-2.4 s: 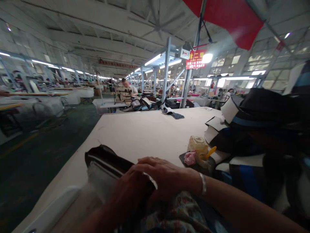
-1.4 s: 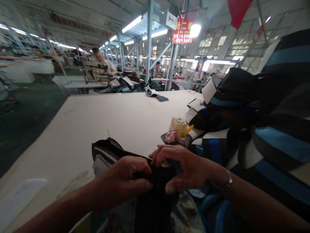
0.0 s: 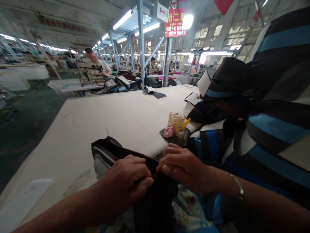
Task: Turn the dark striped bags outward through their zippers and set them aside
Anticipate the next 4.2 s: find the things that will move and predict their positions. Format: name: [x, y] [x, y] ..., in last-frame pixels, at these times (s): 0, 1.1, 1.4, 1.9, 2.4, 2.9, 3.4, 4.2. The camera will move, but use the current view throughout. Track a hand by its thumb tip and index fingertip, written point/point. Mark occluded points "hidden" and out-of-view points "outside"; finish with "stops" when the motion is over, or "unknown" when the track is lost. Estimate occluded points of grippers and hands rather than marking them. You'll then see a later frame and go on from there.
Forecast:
dark bag with blue stripe: [143, 191] [112, 197] [116, 198] [123, 197] [128, 196] [130, 196] [134, 195] [134, 196]
left hand: [150, 178]/[145, 188] [95, 183]/[108, 172] [118, 185]/[116, 193] [123, 180]/[106, 192] [124, 170]/[118, 185] [127, 168]/[115, 187] [134, 176]/[116, 192] [123, 175]/[109, 185]
right hand: [161, 174]/[160, 177] [120, 212]/[128, 171] [124, 219]/[131, 173] [126, 187]/[135, 172] [131, 171]/[138, 169] [138, 172]/[133, 173] [138, 166]/[136, 171] [131, 182]/[152, 169]

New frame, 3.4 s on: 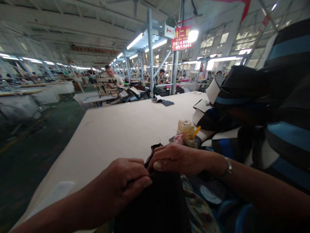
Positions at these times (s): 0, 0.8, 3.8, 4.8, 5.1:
dark bag with blue stripe: [153, 197] [153, 198] [141, 170] [160, 179] [163, 179]
left hand: [151, 180]/[137, 193] [143, 178]/[130, 187] [150, 165]/[146, 162] [167, 172]/[166, 172] [167, 170]/[168, 172]
right hand: [156, 171]/[153, 176] [150, 185]/[167, 175] [163, 175]/[164, 175] [175, 176]/[176, 167] [173, 174]/[177, 168]

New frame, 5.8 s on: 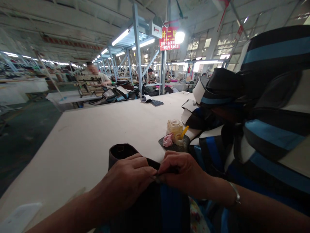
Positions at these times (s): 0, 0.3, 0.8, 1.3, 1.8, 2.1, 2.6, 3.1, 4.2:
dark bag with blue stripe: [150, 197] [147, 205] [152, 206] [144, 213] [143, 216] [141, 215] [112, 217] outside [112, 228]
left hand: [152, 175]/[158, 180] [156, 170]/[154, 190] [159, 190]/[148, 204] [142, 181]/[142, 190] [127, 197]/[144, 191] [140, 173]/[148, 174] [116, 190]/[112, 187] [105, 217]/[109, 209] [122, 199]/[119, 206]
right hand: [161, 179]/[160, 178] [166, 190]/[172, 196] [166, 189]/[169, 194] [158, 192]/[166, 195] [160, 193]/[168, 195] [158, 184]/[169, 186] [127, 184]/[120, 173] outside/[123, 201] [135, 192]/[136, 191]

